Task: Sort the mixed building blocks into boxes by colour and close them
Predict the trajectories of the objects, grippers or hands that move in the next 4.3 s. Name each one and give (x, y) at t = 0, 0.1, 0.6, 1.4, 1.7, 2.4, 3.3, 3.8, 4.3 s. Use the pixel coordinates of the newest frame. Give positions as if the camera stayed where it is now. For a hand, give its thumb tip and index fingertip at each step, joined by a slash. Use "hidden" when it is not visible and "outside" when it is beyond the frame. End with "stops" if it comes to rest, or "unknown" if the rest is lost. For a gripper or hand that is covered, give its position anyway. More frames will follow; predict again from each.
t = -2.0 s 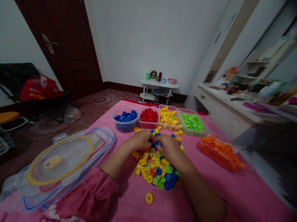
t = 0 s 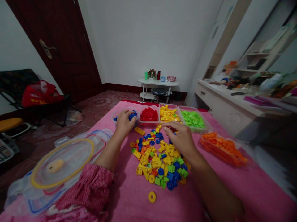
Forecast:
handful of blue blocks: hidden hidden (152, 137) (147, 131) (158, 133) (125, 114) hidden hidden hidden
handful of blue blocks: hidden hidden hidden hidden hidden hidden hidden (143, 138) (154, 130)
left hand: (134, 117)/(135, 113) (137, 117)/(139, 114) (147, 137)/(150, 136) (150, 126)/(152, 128) (156, 123)/(163, 132) (128, 109)/(130, 111) (142, 141)/(148, 139) (141, 142)/(146, 139) (156, 129)/(156, 127)
right hand: (166, 127)/(161, 127) (169, 126)/(166, 125) (173, 142)/(169, 139) (167, 138)/(166, 137) (159, 133)/(157, 127) (162, 130)/(159, 131) (156, 144)/(150, 142) (156, 145)/(155, 143) (162, 129)/(163, 129)

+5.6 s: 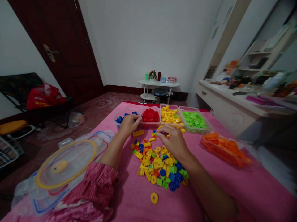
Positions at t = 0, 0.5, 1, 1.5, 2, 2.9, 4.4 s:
left hand: (142, 118)/(142, 121) (139, 115)/(140, 116) (153, 122)/(154, 125) (161, 139)/(165, 133) (161, 134)/(164, 131) (143, 133)/(142, 133) (152, 130)/(155, 128)
right hand: (159, 133)/(157, 134) (154, 143)/(151, 140) (149, 165)/(145, 162) (175, 138)/(170, 133) (164, 139)/(160, 128) (178, 138)/(178, 133) (175, 119)/(174, 114)

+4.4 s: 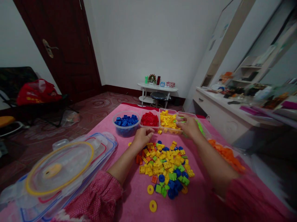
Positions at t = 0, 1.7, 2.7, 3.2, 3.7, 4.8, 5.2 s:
handful of orange blocks: (139, 159) hidden (162, 135) (193, 127) hidden hidden hidden
left hand: (152, 134)/(154, 133) (144, 163)/(144, 162) (160, 134)/(161, 131) (152, 133)/(154, 132) (144, 134)/(146, 134) (136, 151)/(134, 149) (136, 139)/(137, 141)
right hand: (175, 124)/(174, 119) (157, 149)/(155, 147) (165, 129)/(161, 131) (193, 123)/(193, 123) (243, 126)/(237, 125) (151, 147)/(146, 147) (145, 141)/(142, 140)

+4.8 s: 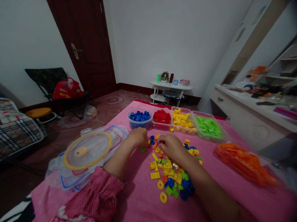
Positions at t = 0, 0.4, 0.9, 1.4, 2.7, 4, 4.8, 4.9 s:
small orange block: (155, 146) (154, 144) (157, 140) (160, 135) hidden hidden hidden hidden
left hand: (148, 145)/(147, 143) (149, 134)/(150, 136) (150, 133)/(151, 130) (154, 130)/(157, 127) (158, 139)/(161, 138) (158, 156)/(163, 155) (165, 134)/(162, 130) (167, 133)/(163, 129)
right hand: (163, 143)/(158, 142) (157, 137)/(153, 136) (158, 144)/(153, 144) (161, 139)/(160, 138) (235, 138)/(230, 138) (171, 143)/(168, 141) (162, 138)/(159, 132) (161, 138)/(158, 135)

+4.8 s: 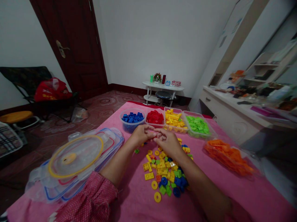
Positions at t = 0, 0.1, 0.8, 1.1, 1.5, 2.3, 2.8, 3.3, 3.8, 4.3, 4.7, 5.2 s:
handful of green blocks: hidden hidden hidden hidden hidden hidden hidden hidden (150, 138) (166, 148) (168, 146) (165, 140)
left hand: (158, 134)/(155, 130) (160, 134)/(156, 130) (154, 134)/(155, 133) (155, 140)/(156, 141) (151, 165)/(155, 161) (134, 150)/(137, 148) (146, 146)/(145, 146) (153, 137)/(150, 135) (153, 134)/(154, 130) (162, 150)/(164, 149) (163, 157)/(168, 153) (166, 157)/(169, 156)
right hand: (155, 139)/(152, 133) (154, 139)/(151, 136) (159, 126)/(158, 124) (162, 158)/(158, 161) (161, 163)/(160, 163) (160, 160)/(156, 155) (163, 157)/(157, 155) (168, 143)/(164, 138) (163, 148)/(159, 148) (167, 149)/(164, 147) (168, 147)/(166, 144) (175, 139)/(173, 139)

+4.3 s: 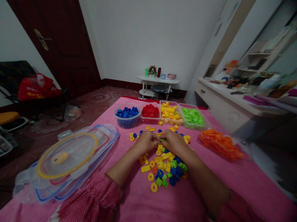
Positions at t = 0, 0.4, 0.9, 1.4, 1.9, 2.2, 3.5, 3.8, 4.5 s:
handful of green blocks: (162, 141) (164, 139) (160, 133) (155, 126) (179, 126) (199, 110) hidden hidden hidden
handful of green blocks: hidden hidden hidden hidden hidden hidden (175, 157) (165, 148) (166, 153)
left hand: (157, 142)/(160, 141) (159, 149)/(164, 145) (162, 149)/(165, 148) (153, 122)/(158, 121) (167, 128)/(172, 124) (165, 129)/(169, 128) (151, 137)/(155, 137) (151, 135)/(155, 134) (141, 134)/(142, 132)
right hand: (163, 141)/(160, 140) (164, 140)/(162, 136) (170, 132)/(169, 132) (165, 130)/(162, 131) (174, 124)/(173, 124) (202, 104)/(201, 104) (181, 164)/(173, 152) (165, 150)/(161, 144) (171, 155)/(164, 151)

